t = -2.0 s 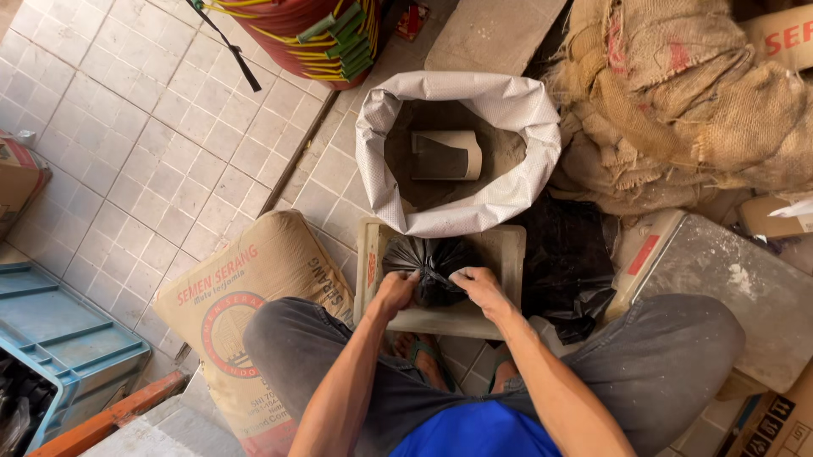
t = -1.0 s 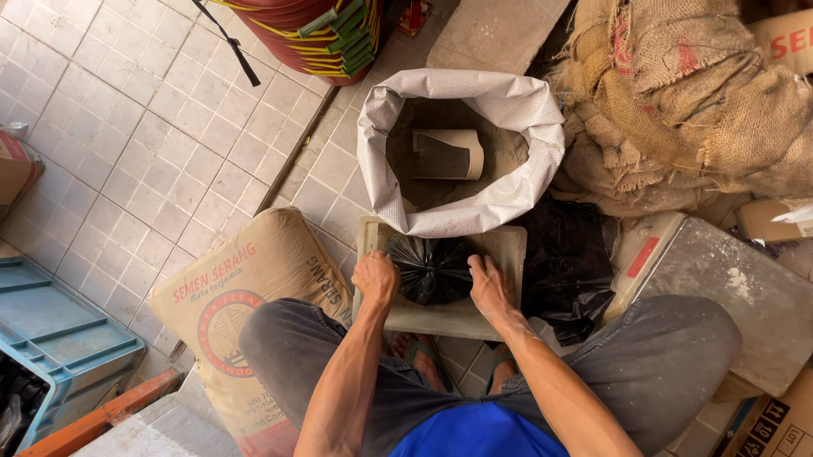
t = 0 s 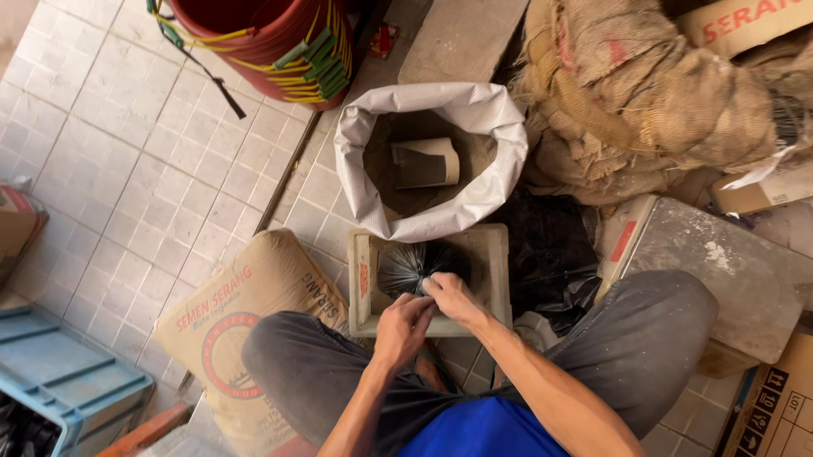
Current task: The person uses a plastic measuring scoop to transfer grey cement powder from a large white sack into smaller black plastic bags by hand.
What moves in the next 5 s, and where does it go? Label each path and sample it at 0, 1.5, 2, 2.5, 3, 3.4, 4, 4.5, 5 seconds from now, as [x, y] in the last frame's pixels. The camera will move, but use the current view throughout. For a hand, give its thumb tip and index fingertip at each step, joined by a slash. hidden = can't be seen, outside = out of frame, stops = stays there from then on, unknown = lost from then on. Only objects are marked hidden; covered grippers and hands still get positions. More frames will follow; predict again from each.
black plastic bag: [419, 269] outside outside hidden hidden hidden hidden hidden hidden
black plastic bag: hidden hidden hidden hidden [557, 257] [553, 260] [575, 260] [577, 253] [519, 267]
right hand: [423, 286]/[433, 303] outside outside unknown

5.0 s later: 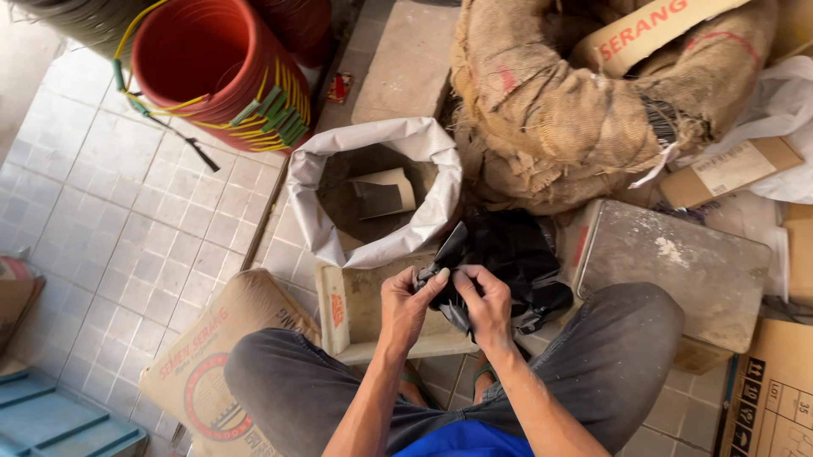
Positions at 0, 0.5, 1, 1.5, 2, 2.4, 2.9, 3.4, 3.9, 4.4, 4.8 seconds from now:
black plastic bag: [452, 277] [406, 309] [389, 293] [398, 307] [390, 306] [388, 309] [379, 290] stops
white plastic scoop: [382, 193] [382, 193] [382, 193] [382, 193] [382, 193] [382, 193] [371, 184] [411, 153] [423, 155] [421, 184] [409, 191]
large white cement sack: [373, 192] [373, 192] [373, 192] [373, 192] [373, 192] [373, 192] [373, 192] [382, 184] [387, 183] [369, 188] [369, 187]
left hand: [451, 281]/[432, 302] [340, 353]/[311, 305] [362, 326]/[362, 314] [345, 342]/[343, 302] [343, 313]/[341, 295] [364, 322]/[368, 302] [360, 281]/[356, 277] [361, 265]/[362, 282] [360, 264]/[358, 289] [339, 268]/[332, 295] [341, 265]/[335, 291]
right hand: [463, 277]/[456, 281] [471, 257]/[464, 258] [387, 312]/[382, 312] [406, 331]/[389, 299] [405, 344]/[393, 294] [370, 284]/[378, 288] [378, 194]/[394, 182] [406, 160]/[409, 158] [410, 158]/[408, 143] [405, 197]/[421, 172] [400, 201]/[410, 179]

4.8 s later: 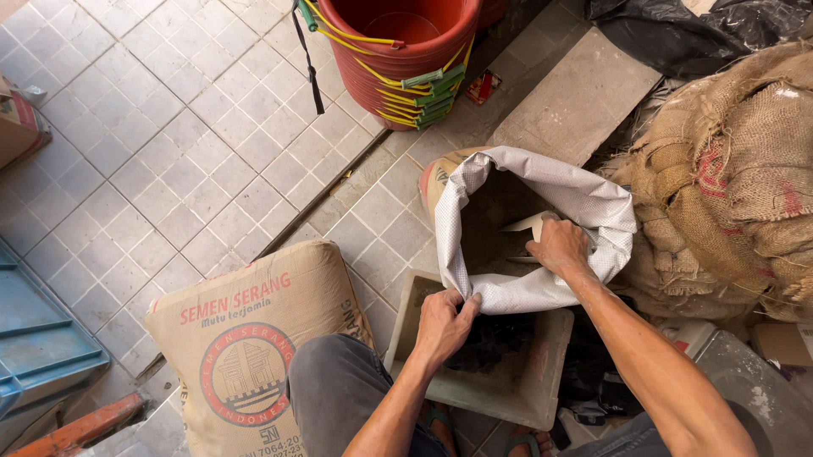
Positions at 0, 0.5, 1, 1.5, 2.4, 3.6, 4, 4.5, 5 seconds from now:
black plastic bag: [493, 343] [493, 343] [493, 343] [493, 343] [488, 359] [472, 367] [493, 360] [487, 349] [487, 349]
white plastic scoop: [531, 236] [509, 236] [496, 237] [487, 248] [548, 299] [519, 349] [560, 350] [575, 322] [509, 194]
left hand: [476, 305]/[456, 329] [479, 307]/[457, 329] [478, 305]/[457, 328] [471, 305]/[455, 327] [460, 358]/[456, 328] [474, 422]/[442, 378] [477, 374]/[477, 384] [461, 310]/[419, 306] [447, 254]/[443, 272]
right hand: [536, 250]/[549, 229] [513, 237]/[525, 224] [511, 243]/[516, 239] [501, 245]/[507, 251] [594, 324]/[586, 316] [509, 358]/[516, 335] [548, 377]/[570, 349] [605, 343]/[637, 317] [502, 203]/[526, 185]

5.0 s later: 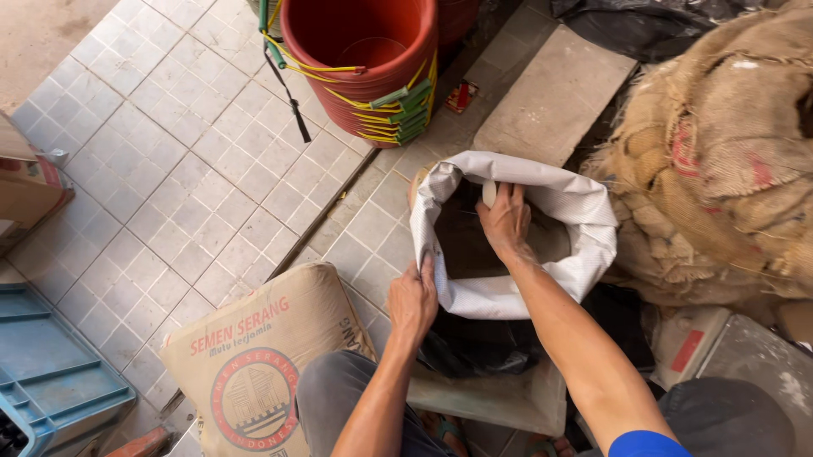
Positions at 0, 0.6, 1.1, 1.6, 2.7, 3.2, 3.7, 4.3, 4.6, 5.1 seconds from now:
black plastic bag: [483, 347] [483, 347] [483, 347] [483, 347] [483, 347] [493, 371] [490, 394] [494, 392] [491, 388] [502, 375]
white plastic scoop: [490, 196] [476, 183] [448, 196] [445, 231] [477, 259] [550, 300] [571, 386] [537, 378] [573, 397] [523, 257]
large white cement sack: [512, 235] [511, 231] [502, 229] [500, 258] [509, 269] stops
left hand: [428, 261]/[429, 279] [422, 262]/[428, 278] [419, 260]/[424, 280] [438, 319]/[431, 353] [451, 349]/[447, 382] [463, 399]/[451, 401] [484, 395]/[492, 372] [476, 393]/[484, 375] [461, 382]/[468, 380] [458, 342]/[441, 347]
right hand: [483, 205]/[504, 185] [482, 197]/[480, 178] [451, 219]/[454, 218] [451, 242]/[444, 231] [512, 269]/[516, 261] [596, 318]/[584, 305] [606, 409]/[600, 393] [520, 415]/[541, 378] [581, 427]/[614, 385] [514, 279]/[552, 252]

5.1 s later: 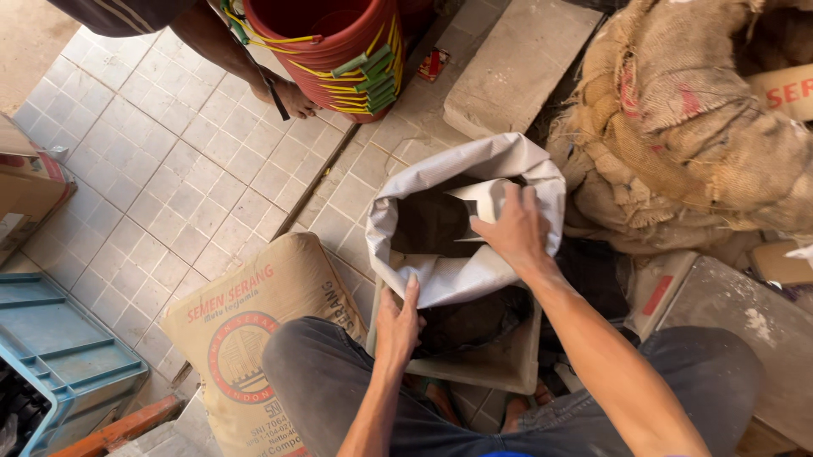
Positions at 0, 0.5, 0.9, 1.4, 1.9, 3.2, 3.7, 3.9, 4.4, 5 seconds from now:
black plastic bag: [470, 322] [470, 322] [470, 322] [470, 322] [470, 322] [443, 337] [455, 336] [454, 332] [469, 328] [467, 329]
white plastic scoop: [480, 207] [459, 193] [450, 206] [432, 218] [441, 225] [484, 327] [512, 314] [539, 323] [475, 200] [440, 220]
left hand: [416, 286]/[408, 296] [407, 277]/[412, 282] [407, 277]/[412, 281] [408, 279]/[413, 285] [412, 280]/[416, 289] [423, 337]/[408, 306] [413, 327]/[404, 306] [420, 313]/[417, 307] [435, 303]/[440, 318] [435, 308]/[443, 337]
right hand: [472, 228]/[508, 201] [458, 215]/[469, 189] [457, 214]/[459, 192] [448, 223]/[446, 216] [472, 229]/[476, 230] [503, 349]/[516, 333] [504, 347]/[533, 313] [551, 339]/[583, 306] [462, 222]/[496, 199] [443, 229]/[463, 211]

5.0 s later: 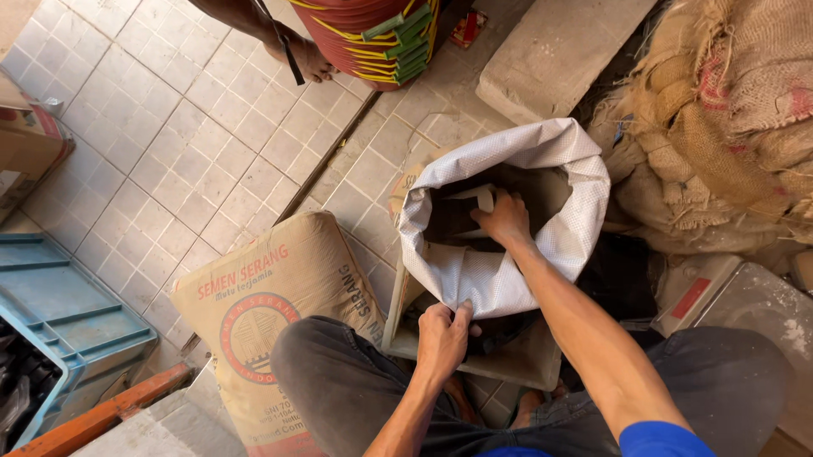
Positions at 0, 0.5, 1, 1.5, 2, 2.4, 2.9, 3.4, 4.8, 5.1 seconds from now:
black plastic bag: [495, 330] [499, 338] [503, 337] [501, 334] [503, 337] [509, 333] [484, 338] [478, 343] [495, 353] [498, 347]
white plastic scoop: [470, 209] [464, 218] [462, 218] [457, 207] [444, 214] [486, 227] [564, 307] [491, 324] [503, 218] [503, 218]
left hand: [469, 313]/[477, 344] [475, 314]/[479, 345] [475, 314]/[477, 343] [474, 312]/[476, 343] [474, 310]/[476, 337] [474, 311]/[479, 332] [455, 320]/[467, 312] [458, 337]/[464, 313] [463, 346]/[472, 330] [462, 367]/[462, 353]
right hand: [474, 220]/[495, 200] [484, 224]/[491, 230] [483, 230]/[490, 223] [473, 208]/[479, 214] [465, 220]/[488, 224] [521, 237]/[529, 243] [606, 328]/[603, 322] [492, 365]/[520, 333] [508, 336]/[531, 323] [532, 358]/[530, 354]

